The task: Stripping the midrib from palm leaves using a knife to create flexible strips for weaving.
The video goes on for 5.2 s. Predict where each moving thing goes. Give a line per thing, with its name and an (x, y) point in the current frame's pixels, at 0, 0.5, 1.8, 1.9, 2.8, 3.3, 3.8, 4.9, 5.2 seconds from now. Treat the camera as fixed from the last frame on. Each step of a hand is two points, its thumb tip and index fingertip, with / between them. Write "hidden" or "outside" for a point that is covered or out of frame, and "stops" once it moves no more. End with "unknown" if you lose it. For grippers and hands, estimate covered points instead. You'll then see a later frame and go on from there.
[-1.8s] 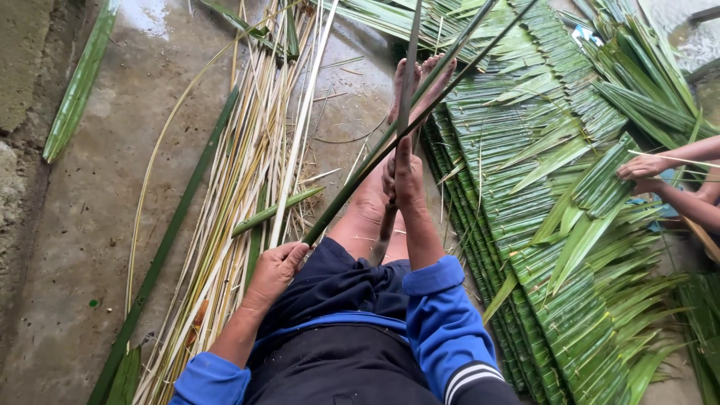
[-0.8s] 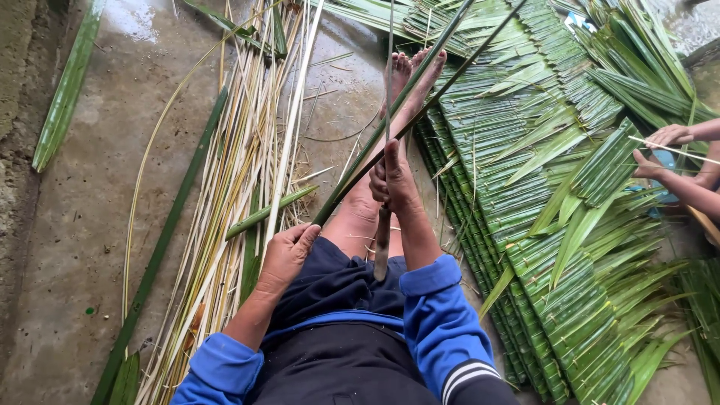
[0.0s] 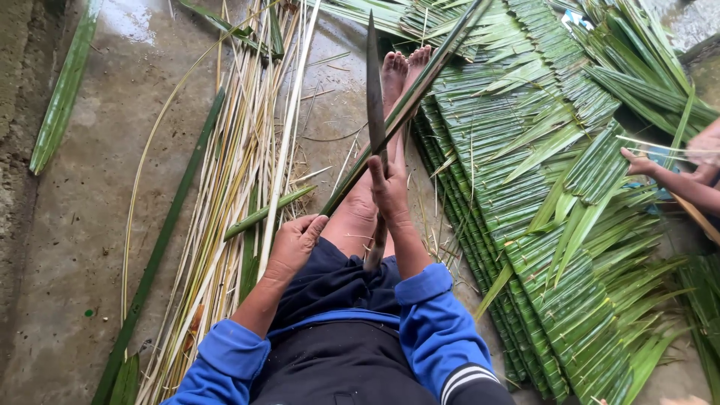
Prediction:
long knife with wooden handle: (377, 135) (368, 155) (404, 115) (401, 116) (385, 121) (366, 139) (353, 153) (393, 93) (397, 90)
long green palm strip: (399, 115) (394, 116) (396, 123) (393, 125) (398, 116) (384, 120) (379, 117) (348, 153) (357, 144)
left hand: (327, 219)/(327, 221) (337, 207)/(336, 209) (310, 239)/(315, 249) (312, 239)/(315, 247) (318, 229)/(319, 234) (320, 224)/(322, 232) (325, 211)/(327, 216) (272, 282)/(258, 289) (274, 275)/(264, 285)
right hand: (372, 158)/(381, 158) (376, 174)/(399, 156) (407, 129)/(397, 164) (408, 129)/(396, 164) (381, 140)/(383, 159) (369, 149)/(367, 180) (356, 162)/(363, 198) (390, 103)/(391, 134) (404, 98)/(403, 134)

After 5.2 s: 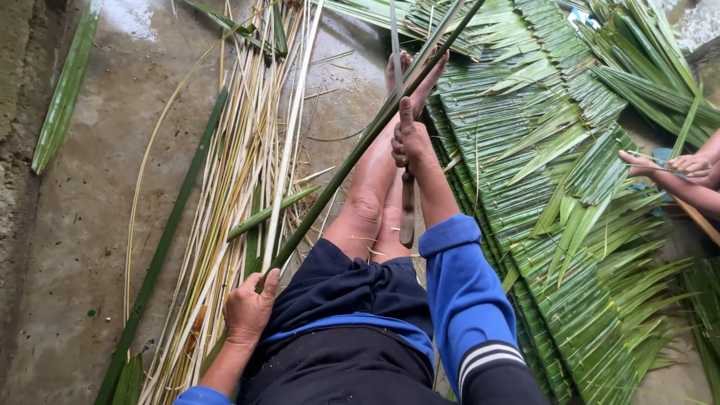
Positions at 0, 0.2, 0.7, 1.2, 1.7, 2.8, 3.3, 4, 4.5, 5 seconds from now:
long knife with wooden handle: (401, 92) (399, 95) (382, 116) (360, 130) (346, 150) (350, 152) (352, 139) (351, 141) (341, 157) (331, 169)
long green palm strip: (360, 146) (362, 149) (366, 141) (365, 134) (367, 123) (372, 114) (365, 125) (367, 124) (366, 119) (369, 114)
left hand: (278, 277)/(268, 287) (283, 270)/(272, 279) (293, 263)/(288, 274) (301, 248)/(297, 259) (309, 238)/(303, 247) (335, 231)/(318, 207) (310, 259)/(304, 246) (316, 248)/(310, 234) (318, 242)/(311, 225) (319, 233)/(313, 216)
right hand: (407, 100)/(406, 136) (398, 109)/(398, 141) (395, 113)/(388, 155) (369, 139)/(371, 163) (351, 157)/(357, 185) (350, 155)/(360, 180) (355, 142)/(363, 169) (362, 143)/(364, 174) (350, 158)/(357, 190) (341, 171)/(340, 199)

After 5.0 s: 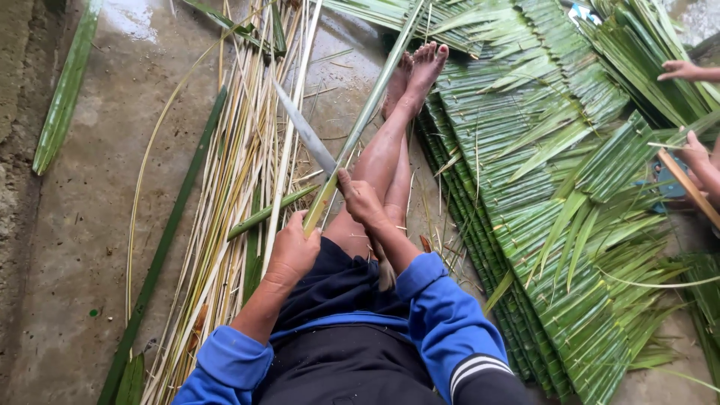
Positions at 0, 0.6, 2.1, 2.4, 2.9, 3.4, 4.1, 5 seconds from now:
long knife with wooden handle: (330, 168) (331, 166) (357, 167) (342, 176) (346, 183) (349, 180) (343, 172) (327, 189)
long green palm strip: (367, 113) (370, 108) (297, 142) stops
long pale midrib strip: hidden hidden (385, 139) (382, 124) (376, 119) (347, 159) (354, 181) (376, 151)
left hand: (319, 232)/(312, 215) (306, 211)/(309, 215) (221, 360)/(211, 364) (290, 212)/(292, 212) (313, 212)/(309, 213) (264, 303)/(258, 297) (193, 388)/(197, 370) (595, 384)/(602, 377)
right hand: (340, 170)/(340, 198) (337, 173)/(350, 203) (365, 172)/(370, 198) (345, 179)/(354, 203) (357, 169)/(350, 195) (361, 161)/(346, 193) (354, 173)/(348, 192) (336, 187)/(335, 206)

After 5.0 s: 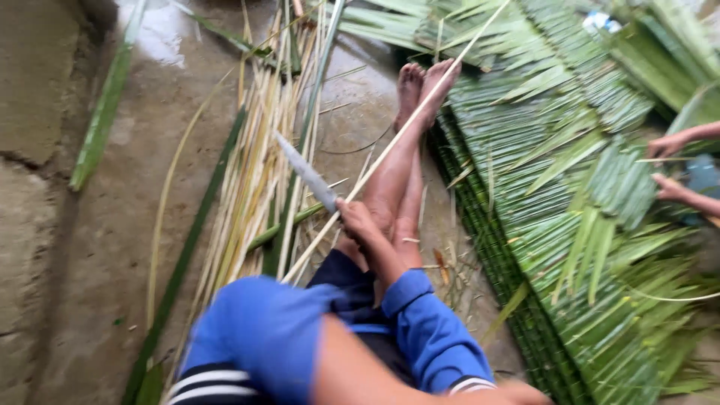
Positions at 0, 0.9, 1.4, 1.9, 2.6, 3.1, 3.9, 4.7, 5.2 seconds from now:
long knife with wooden handle: (331, 202) (346, 187) (356, 178) (316, 206) (301, 197) (411, 185) (378, 211) (373, 212) (495, 132)
long pale midrib strip: (377, 164) (368, 169) (345, 218) hidden hidden hidden hidden hidden hidden
short thin stick: hidden hidden hidden hidden hidden (321, 186) (393, 183) (393, 184) (367, 203)
left hand: (575, 395)/(582, 388) (263, 330)/(259, 322) (330, 308)/(338, 307) (243, 265)/(240, 259) (338, 191)/(345, 184) (330, 191)/(334, 186) (369, 217)/(376, 225) (369, 224)/(367, 242) (347, 234)/(354, 235)
right hand: (339, 200)/(339, 219) (357, 176)/(347, 200) (364, 170)/(358, 192) (327, 196)/(327, 215) (317, 228)/(324, 220) (411, 198)/(416, 185) (384, 228)/(388, 195) (377, 227)/(385, 204) (475, 151)/(474, 154)

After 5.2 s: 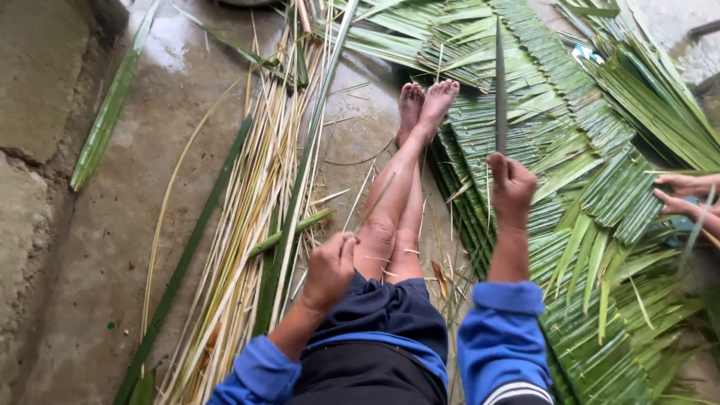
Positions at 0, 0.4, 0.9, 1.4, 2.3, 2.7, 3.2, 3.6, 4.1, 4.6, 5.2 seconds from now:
long knife with wooden handle: (501, 141) (380, 213) (378, 214) (384, 208) (392, 201) (354, 224) (375, 192) (360, 213) (387, 198) (346, 225) (345, 229)
short thin stick: (375, 204) (383, 183) (383, 192) (385, 202) (362, 202) (367, 198) (364, 210) (372, 207) (355, 197) (366, 194) (368, 200)
left hand: (354, 233)/(360, 234) (363, 221)/(365, 219) (362, 228)/(367, 228) (364, 234)/(373, 231) (347, 231)/(356, 232) (349, 233)/(352, 246) (352, 237)/(358, 244) (355, 241)/(361, 248) (339, 221)/(349, 215) (341, 222)/(349, 230) (348, 226)/(349, 235)
right hand: (481, 159)/(479, 162) (376, 227)/(390, 214) (376, 221)/(392, 212) (387, 222)/(387, 214) (404, 214)/(406, 197) (361, 234)/(357, 218) (380, 211)/(378, 199) (374, 220)/(375, 212) (394, 209)/(394, 194) (348, 242)/(343, 199) (354, 246)/(344, 204)

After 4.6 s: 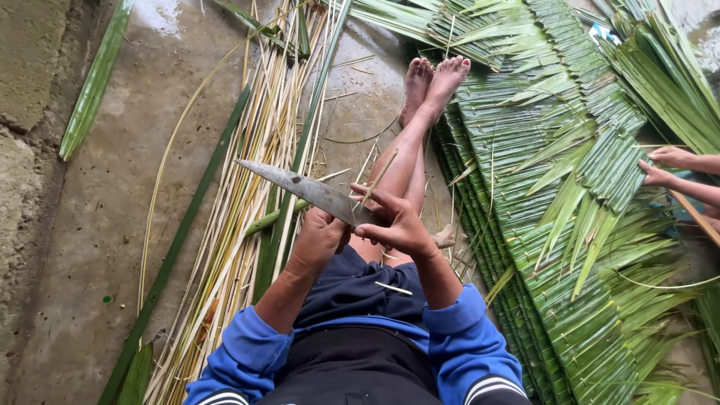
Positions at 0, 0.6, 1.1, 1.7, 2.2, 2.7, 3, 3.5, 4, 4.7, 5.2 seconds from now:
long knife with wooden handle: (354, 213) (354, 216) (359, 211) (391, 166) (385, 192) (365, 202) (369, 198) (416, 156) (367, 207) (360, 197) (373, 192)
short thin stick: (376, 182) (378, 188) (379, 184) (373, 186) (384, 179) (387, 184) (389, 183) (386, 200) (382, 183) (362, 189) (359, 198)
left hand: (349, 209)/(356, 218) (356, 214)/(357, 223) (353, 216)/(357, 220) (350, 209)/(358, 203) (361, 210)/(367, 206) (363, 219)/(366, 214) (364, 216)/(366, 212) (361, 227)/(363, 216) (360, 211)/(367, 222) (351, 212)/(357, 218) (343, 217)/(351, 213)
right hand: (355, 231)/(352, 186) (361, 235)/(353, 191) (369, 229)/(367, 175) (394, 190)/(397, 156) (387, 212)/(386, 180) (371, 220)/(373, 215) (374, 215)/(379, 214) (413, 169)/(415, 175) (369, 220)/(366, 198) (366, 203)/(371, 195) (376, 204)/(381, 197)

